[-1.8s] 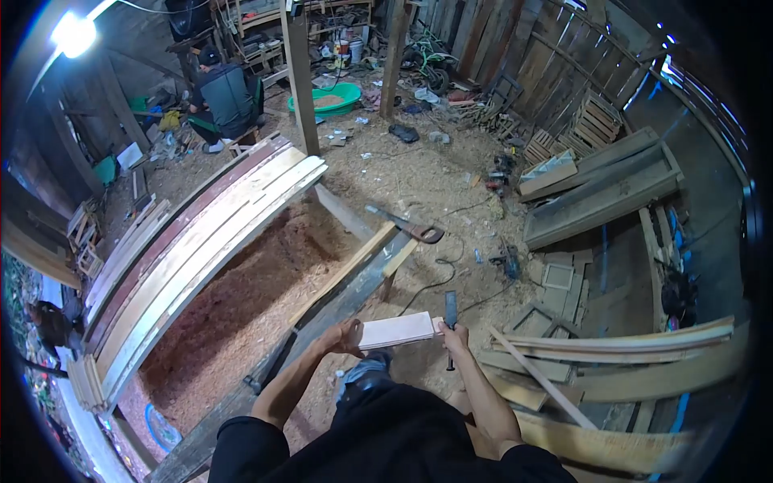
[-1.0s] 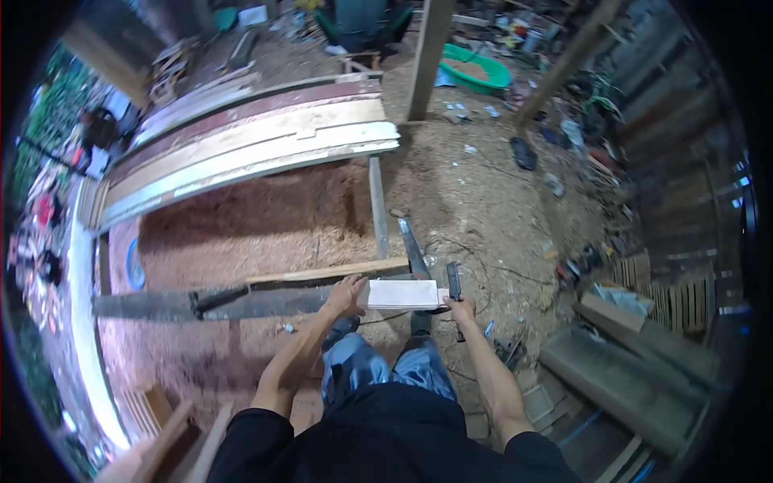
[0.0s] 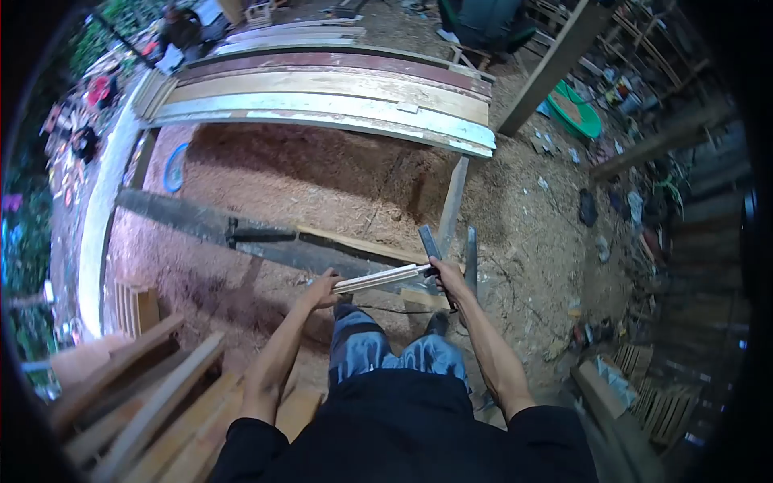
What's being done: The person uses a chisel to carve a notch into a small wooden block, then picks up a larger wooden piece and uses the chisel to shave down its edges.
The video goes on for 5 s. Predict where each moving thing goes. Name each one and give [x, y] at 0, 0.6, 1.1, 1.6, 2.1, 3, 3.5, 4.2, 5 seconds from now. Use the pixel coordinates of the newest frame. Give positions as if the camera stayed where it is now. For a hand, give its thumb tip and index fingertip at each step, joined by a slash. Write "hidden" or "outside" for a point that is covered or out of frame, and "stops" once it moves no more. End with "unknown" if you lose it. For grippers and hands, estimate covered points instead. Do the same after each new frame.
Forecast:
pale grooved wooden block: [379, 279] [340, 251] [348, 251] [363, 270] [362, 280] [353, 252] stops
dark flat metal chisel: [430, 244] [387, 233] [391, 246] [409, 270] [430, 306] [380, 295] [379, 280] [379, 272] [369, 267]
left hand: [345, 300]/[348, 284] [326, 257]/[320, 239] [367, 255]/[350, 230] [381, 267]/[379, 252] [386, 281]/[394, 275] [363, 259]/[375, 240] [361, 261]/[375, 239] [366, 254]/[375, 241] [359, 252]/[374, 240]
right hand: [432, 256]/[428, 269] [377, 234]/[386, 240] [387, 250]/[389, 246] [407, 276]/[409, 271] [427, 309]/[425, 307] [379, 292]/[374, 295] [379, 274]/[384, 275] [377, 265]/[381, 271] [356, 267]/[373, 272]

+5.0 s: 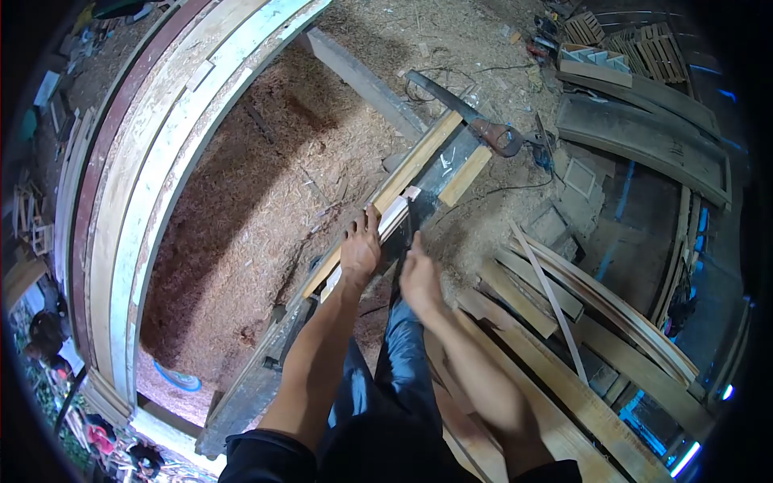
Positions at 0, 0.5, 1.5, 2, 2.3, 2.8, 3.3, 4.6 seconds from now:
dark flat metal chisel: [413, 238] [435, 229] [417, 236] [424, 234] [412, 236] [426, 244] [442, 223] [440, 226]
right hand: [409, 256]/[420, 235] [432, 230]/[432, 225] [416, 257]/[423, 234] [421, 240]/[423, 230] [405, 263]/[418, 237] [424, 250]/[428, 232] [443, 229]/[439, 220] [439, 224]/[436, 217]

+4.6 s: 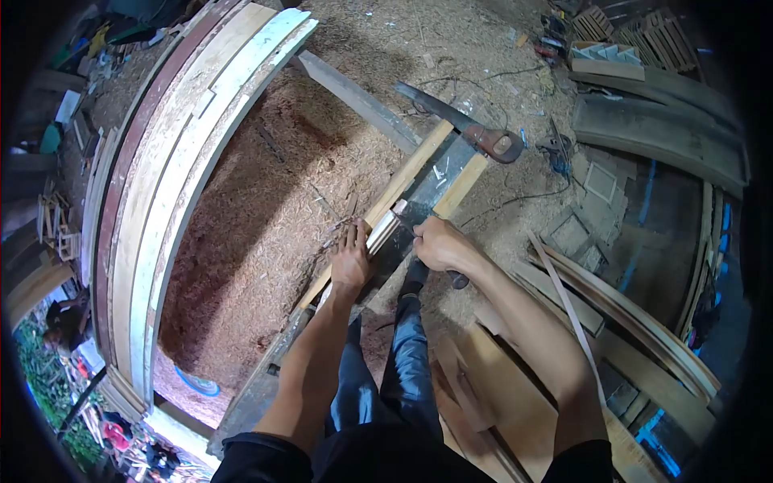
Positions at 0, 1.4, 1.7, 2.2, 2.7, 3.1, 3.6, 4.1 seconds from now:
dark flat metal chisel: [422, 239] [415, 236] [394, 245] [428, 258] [407, 251] [436, 264] [424, 247] [402, 245]
right hand: [418, 237]/[419, 230] [412, 243]/[416, 242] [383, 268]/[396, 240] [422, 259]/[426, 246] [406, 259]/[410, 251] [434, 283]/[445, 260] [426, 257]/[426, 239] [397, 266]/[405, 252]

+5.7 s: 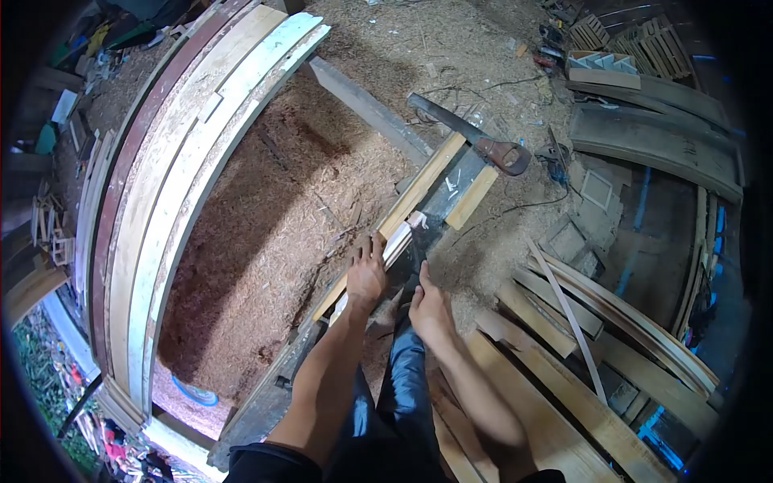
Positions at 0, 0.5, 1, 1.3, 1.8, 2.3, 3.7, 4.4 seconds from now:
dark flat metal chisel: [423, 264] [423, 257] [434, 270] [440, 252] [418, 254] [430, 269] [423, 260] [411, 253]
right hand: [421, 290]/[431, 260] [419, 278]/[424, 256] [434, 273]/[436, 253] [439, 256]/[439, 246] [415, 270]/[419, 260] [426, 274]/[432, 257] [426, 274]/[427, 258] [393, 286]/[417, 260]

